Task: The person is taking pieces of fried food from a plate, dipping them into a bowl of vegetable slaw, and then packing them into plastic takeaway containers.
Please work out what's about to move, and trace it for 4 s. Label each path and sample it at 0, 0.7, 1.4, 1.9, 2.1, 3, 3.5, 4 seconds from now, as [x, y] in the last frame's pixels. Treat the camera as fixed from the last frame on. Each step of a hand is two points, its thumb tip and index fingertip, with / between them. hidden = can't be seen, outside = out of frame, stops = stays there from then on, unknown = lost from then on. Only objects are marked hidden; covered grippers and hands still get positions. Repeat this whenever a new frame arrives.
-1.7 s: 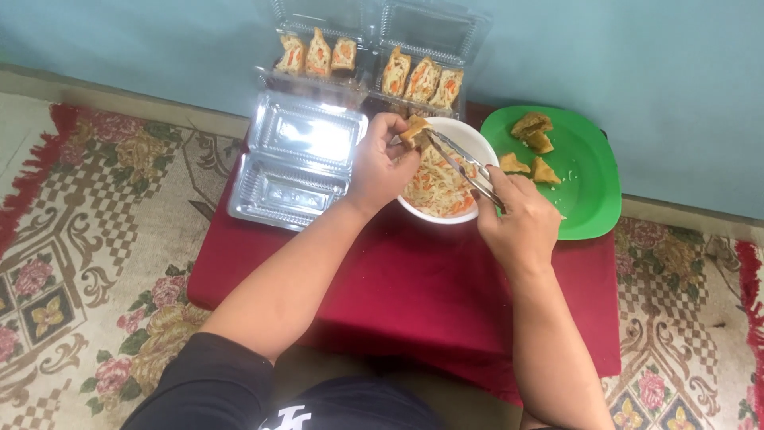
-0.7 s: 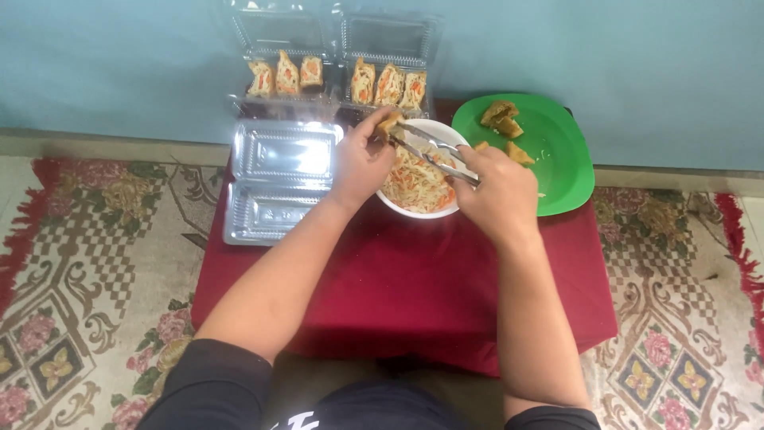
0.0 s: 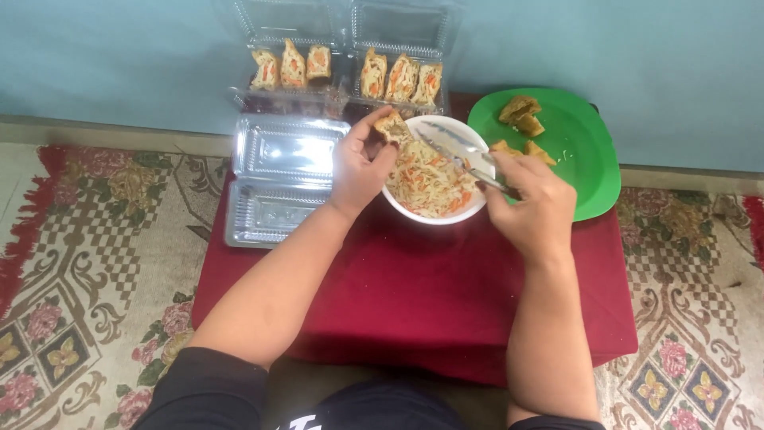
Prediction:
left hand: [389, 149]/[390, 109] [387, 151]/[391, 118] [388, 149]/[391, 126] [396, 144]/[397, 126] [396, 142]/[396, 128] [390, 152]/[393, 121] stops
right hand: [480, 184]/[490, 157] [482, 176]/[501, 145] stops

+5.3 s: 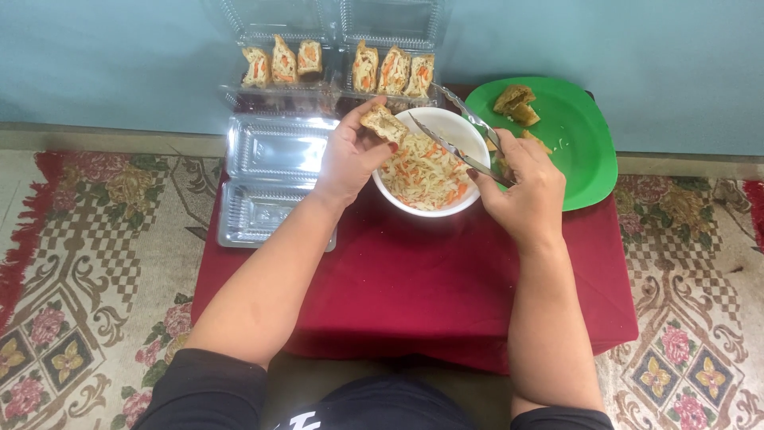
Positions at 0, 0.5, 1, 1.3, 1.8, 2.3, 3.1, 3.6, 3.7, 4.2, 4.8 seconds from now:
metal tongs: [474, 146] [494, 158] [470, 165] [485, 164] [497, 163] [488, 170] [475, 184] [507, 169] [510, 166] [509, 158] [522, 175]
left hand: [391, 153]/[382, 104] [396, 154]/[380, 101] [404, 152]/[376, 99] [407, 154]/[376, 100] [403, 153]/[375, 105] [409, 155]/[383, 111] [404, 150]/[376, 108] stops
right hand: [469, 168]/[494, 132] [502, 180]/[505, 152] [480, 182]/[472, 158] [500, 182]/[493, 163] [512, 183]/[505, 159] [503, 170]/[501, 162] [497, 187]/[484, 172] [527, 177]/[513, 154] [535, 175]/[523, 155] [535, 190]/[517, 137] [550, 193]/[517, 159]

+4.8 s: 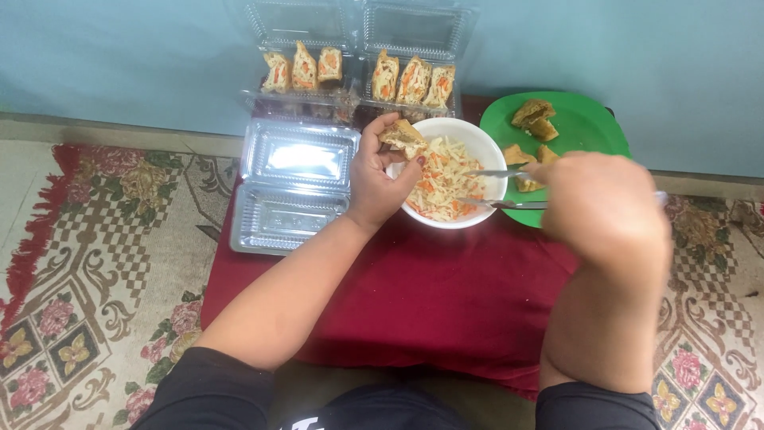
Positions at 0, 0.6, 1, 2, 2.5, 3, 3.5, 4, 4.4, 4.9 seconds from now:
metal tongs: [540, 190] [524, 172] [528, 164] [522, 164] [508, 164] [516, 164] [531, 185] [533, 177] [522, 185] [527, 180]
right hand: [568, 209]/[534, 173] [546, 188]/[525, 156] [518, 177]/[542, 173] [520, 151]/[529, 158] [513, 161]/[510, 156] [526, 183]/[519, 153] [556, 206]/[528, 173] [565, 201]/[530, 165] [546, 202]/[518, 178] [555, 201]/[527, 180]

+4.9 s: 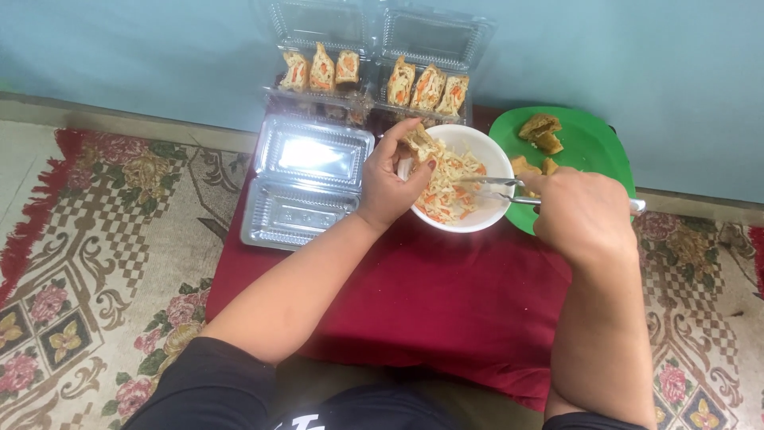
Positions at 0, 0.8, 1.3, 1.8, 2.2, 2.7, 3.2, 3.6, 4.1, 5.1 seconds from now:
metal tongs: [531, 191] [521, 157] [531, 173] [527, 170] [516, 166] [498, 162] [504, 160] [538, 163] [533, 181] [556, 157]
right hand: [558, 212]/[531, 191] [541, 181]/[517, 134] [571, 199]/[533, 156] [554, 197]/[525, 158] [529, 189]/[514, 155] [520, 185]/[500, 144] [515, 185]/[506, 146] [573, 192]/[552, 148] [560, 203]/[527, 173] [591, 182]/[559, 141]

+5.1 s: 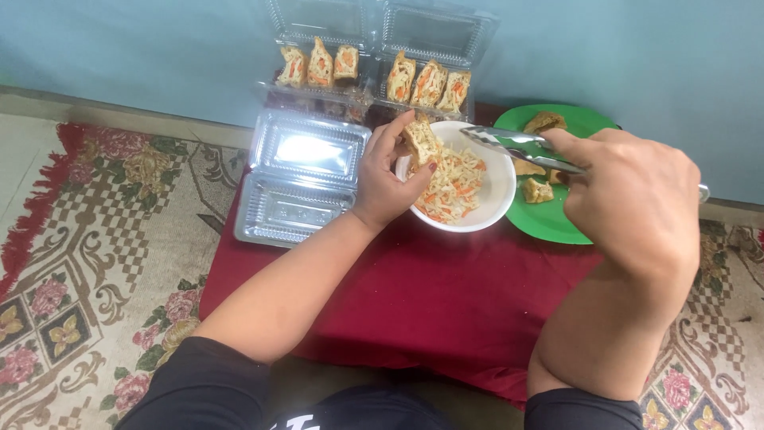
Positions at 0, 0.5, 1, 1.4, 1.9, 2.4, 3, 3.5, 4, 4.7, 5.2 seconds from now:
fried tofu pocket: [420, 140] [420, 140] [421, 141] [417, 135] [417, 137] [419, 137] [417, 138] [420, 137] [414, 131] [404, 129] [396, 128]
metal tongs: [555, 155] [502, 163] [536, 163] [509, 192] [493, 191] [541, 162] [510, 152] [521, 152] [540, 136] [535, 139] [535, 152]
left hand: [429, 166]/[412, 115] [428, 166]/[412, 115] [427, 166]/[410, 115] [426, 161]/[406, 111] [433, 161]/[406, 109] [429, 165]/[408, 112] [429, 167]/[411, 114] [428, 164]/[409, 114] [432, 161]/[420, 143] [404, 152]/[398, 142] [394, 147]/[379, 107]
right hand: [591, 180]/[558, 138] [526, 181]/[497, 145] [567, 195]/[539, 143] [523, 201]/[495, 177] [514, 200]/[487, 183] [576, 183]/[542, 143] [535, 170]/[504, 132] [550, 177]/[524, 129] [575, 175]/[546, 119] [569, 176]/[542, 122] [565, 185]/[545, 131]

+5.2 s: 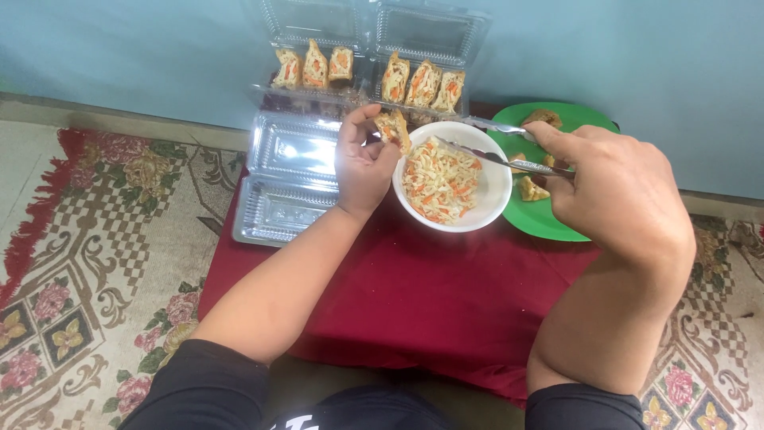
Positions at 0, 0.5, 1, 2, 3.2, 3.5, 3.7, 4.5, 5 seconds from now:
fried tofu pocket: [393, 129] [390, 127] [390, 129] [390, 127] [393, 131] [396, 126] [397, 122] [411, 131] [407, 129]
metal tongs: [531, 150] [530, 156] [523, 165] [512, 167] [513, 175] [513, 192] [507, 191] [530, 148] [524, 192]
left hand: [392, 148]/[376, 108] [383, 140]/[376, 106] [391, 138]/[384, 113] [386, 145]/[383, 104] [391, 140]/[389, 112] [392, 140]/[387, 104] [401, 150]/[386, 100] [412, 158]/[404, 108] [409, 153]/[400, 107]
right hand: [562, 183]/[541, 130] [555, 186]/[533, 134] [551, 197]/[532, 145] [542, 196]/[514, 147] [550, 206]/[519, 157] [537, 204]/[501, 178] [526, 202]/[498, 178] [562, 176]/[533, 128] [552, 218]/[512, 181]

